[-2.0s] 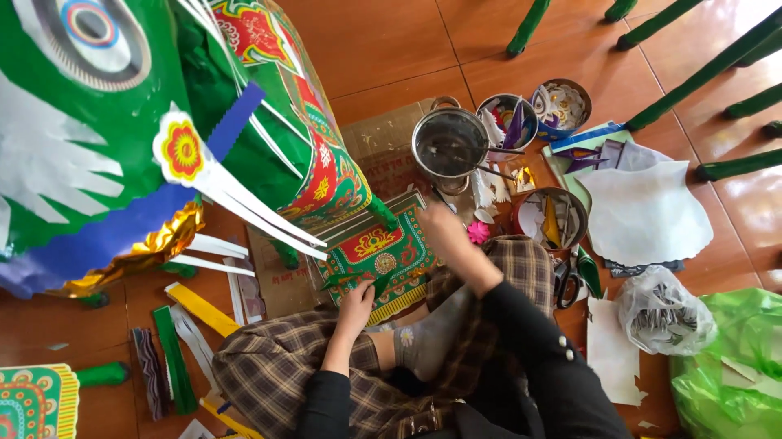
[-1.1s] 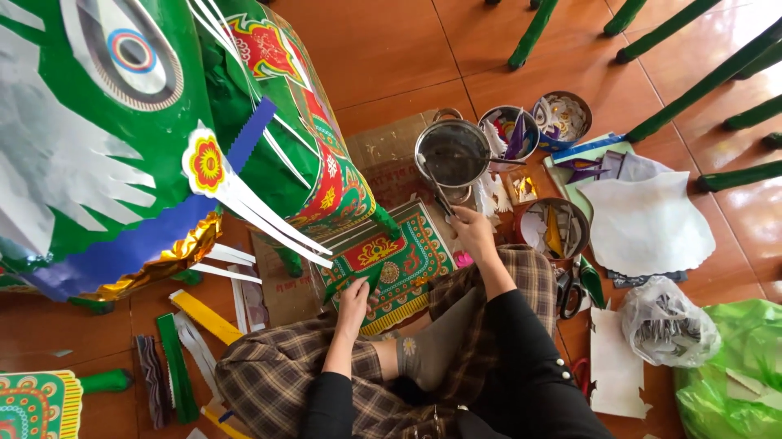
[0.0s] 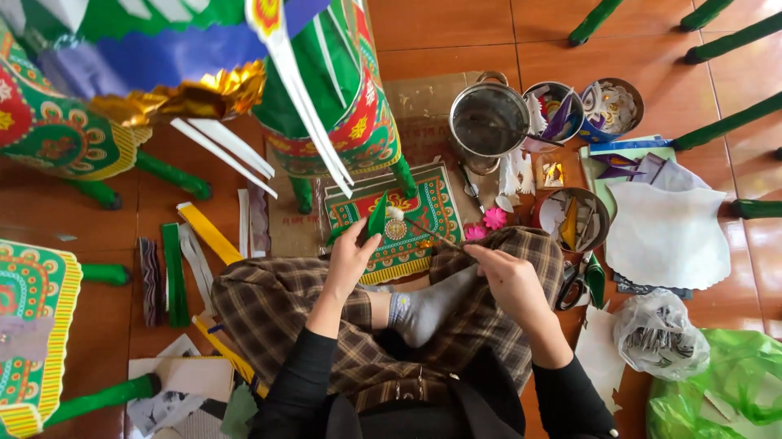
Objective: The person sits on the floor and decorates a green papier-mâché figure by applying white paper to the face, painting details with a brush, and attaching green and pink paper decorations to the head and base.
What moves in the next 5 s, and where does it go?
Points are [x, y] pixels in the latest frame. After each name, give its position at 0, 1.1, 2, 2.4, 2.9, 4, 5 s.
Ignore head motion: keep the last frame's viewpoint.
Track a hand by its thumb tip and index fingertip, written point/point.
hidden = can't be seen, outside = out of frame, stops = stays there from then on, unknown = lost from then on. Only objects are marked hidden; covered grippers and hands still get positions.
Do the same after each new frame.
glue brush stick: [433, 234] [517, 146] stops
green paper ear: [376, 219] [377, 252] [391, 249] [390, 247] [388, 246] [378, 242] [381, 247]
left hand: [378, 234]/[368, 216] [379, 263]/[376, 244] [392, 269]/[395, 251] [392, 268]/[395, 253] [389, 265]/[391, 250] [379, 258]/[378, 239] [381, 253]/[384, 257]
right hand: [485, 261]/[467, 249] [464, 172]/[461, 180] [394, 257]/[395, 246] [390, 260]/[392, 244] [395, 243]/[395, 241] [384, 250]/[388, 241] [379, 246]/[386, 206]

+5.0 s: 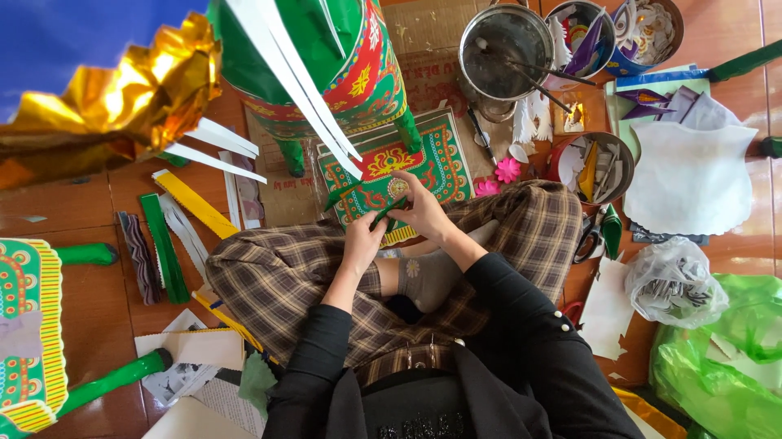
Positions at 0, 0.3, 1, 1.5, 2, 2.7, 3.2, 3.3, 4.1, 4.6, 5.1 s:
glue brush stick: [538, 87] [538, 87] [538, 87] [538, 87] [538, 87] [538, 87] [523, 70] [519, 65] [493, 79] [498, 83] [499, 91]
green paper ear: [389, 212] [389, 211] [392, 214] [397, 212] [389, 205] [379, 196] [371, 190] [372, 188] [367, 193] [373, 201] [367, 202]
green paper ear: [336, 196] [336, 196] [336, 196] [336, 196] [328, 179] [368, 177] [361, 177] [362, 176] [359, 178] [361, 188] [357, 191]
left hand: [388, 218]/[392, 221] [387, 218]/[390, 220] [390, 223]/[396, 215] [389, 232]/[397, 231] [335, 204]/[333, 197] [377, 199]/[382, 204] [385, 201]/[381, 201] [382, 198]/[382, 199] [374, 200]/[372, 198] [381, 209]/[379, 205] [376, 208]/[374, 205]
right hand: [387, 212]/[392, 167] [387, 212]/[390, 167] [403, 198]/[404, 166] [406, 193]/[407, 163] [406, 184]/[408, 163] [391, 212]/[391, 167] [532, 92]/[528, 75] [523, 91]/[520, 79] [499, 136]/[495, 120] stops

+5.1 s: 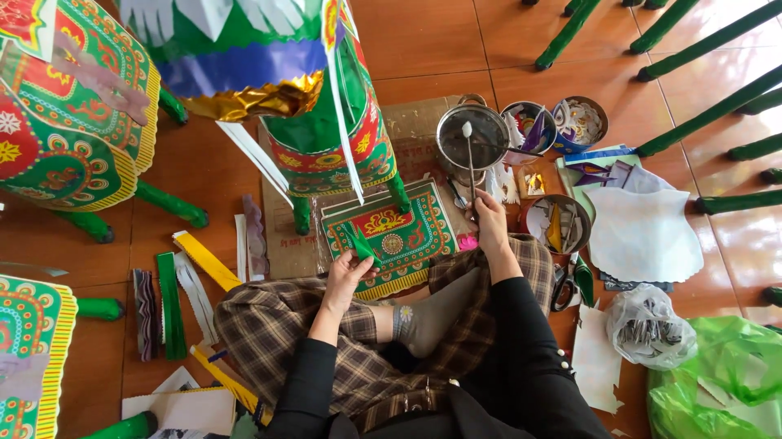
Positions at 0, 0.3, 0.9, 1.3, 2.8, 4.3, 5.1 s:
glue brush stick: [470, 165] [468, 164] [409, 259] [394, 261] [400, 262] [489, 173] [489, 173]
green paper ear: [365, 254] [365, 254] [357, 245] [347, 244] [348, 239] [388, 248] [410, 248]
green paper ear: [357, 243] [355, 241] [341, 238] [334, 236] [333, 233] [387, 239] [384, 263]
left hand: [373, 259]/[371, 256] [375, 260]/[371, 256] [358, 249]/[358, 250] [349, 246]/[353, 246] [344, 249]/[348, 257] [396, 263]/[392, 260] [379, 270]/[386, 250]
right hand: [477, 197]/[472, 188] [471, 198]/[469, 190] [432, 278]/[424, 268] [422, 283]/[410, 270] [429, 274]/[419, 268] [420, 230]/[420, 235] [407, 269]/[415, 261]

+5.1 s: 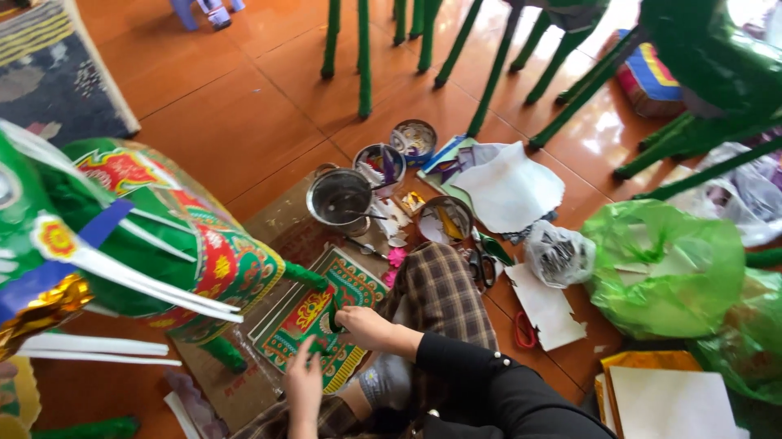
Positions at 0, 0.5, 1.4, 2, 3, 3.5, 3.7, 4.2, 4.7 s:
green paper ear: [332, 320] [329, 207] outside outside outside outside outside outside outside
green paper ear: [316, 348] [236, 346] hidden outside outside outside outside outside outside
left hand: [316, 357]/[313, 335] [272, 415]/[254, 383] unknown
right hand: [340, 339]/[343, 327] [325, 239]/[334, 231] outside outside outside outside outside outside outside

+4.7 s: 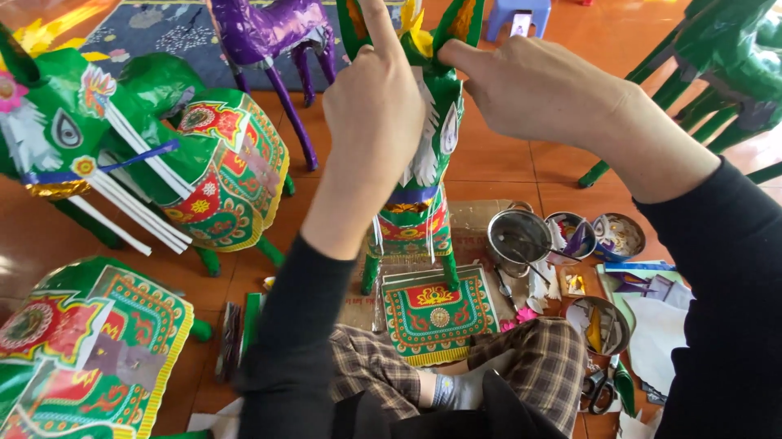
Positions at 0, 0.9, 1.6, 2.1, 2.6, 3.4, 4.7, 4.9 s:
pink paper flower: [508, 326] [508, 326] [508, 326] [508, 326] [508, 326] [508, 326] [447, 317] [450, 314]
left hand: [396, 69]/outside [419, 8]/[405, 15] unknown
right hand: [474, 80]/[458, 69] [495, 66]/[450, 39] [456, 72]/[500, 129] [584, 235]/[584, 234] [615, 353]/[618, 353] [528, 306]/[529, 305] [453, 317]/[450, 312] [459, 308]/[451, 303]

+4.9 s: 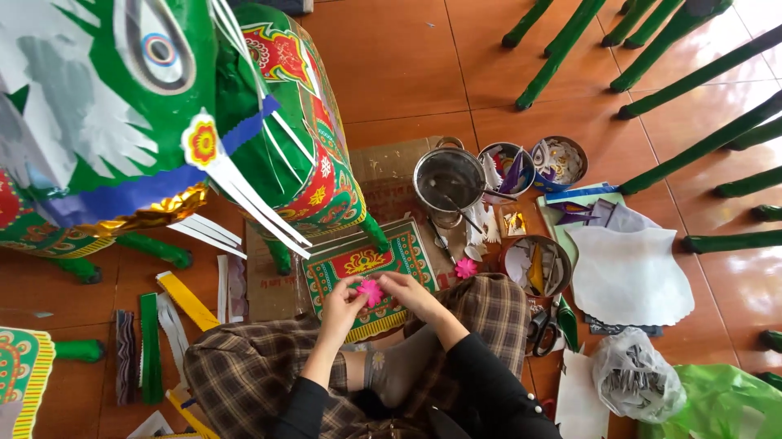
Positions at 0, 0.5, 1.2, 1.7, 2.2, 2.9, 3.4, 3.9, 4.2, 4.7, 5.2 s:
glue brush stick: [464, 216] [464, 216] [464, 216] [464, 216] [464, 216] [464, 216] [454, 202] [431, 218] [428, 215] [429, 197] [405, 279]
pink paper flower: [369, 290] [375, 291] [371, 290] [375, 303] [370, 294] [373, 290] [365, 311] [362, 310] [363, 310] [355, 315] [335, 285]
pink paper flower: hidden hidden hidden [455, 262] [469, 269] stops
left hand: [370, 293]/[365, 279] [373, 295]/[371, 284] [379, 294]/[376, 293] [372, 303]/[375, 300] [359, 296]/[366, 295] [372, 295]/[375, 296] [366, 309]/[367, 305] [360, 307]/[364, 302] [362, 307]/[365, 303] [351, 312]/[356, 306] [333, 286]/[336, 276]
right hand: [376, 283]/[370, 276] [374, 294]/[375, 298] [376, 289]/[369, 273] [455, 264]/[457, 258] [394, 278]/[389, 269] [375, 298]/[382, 291] [454, 226]/[457, 212] [433, 247]/[437, 234] [432, 245]/[430, 238] [442, 226]/[433, 224] [441, 314]/[434, 294]

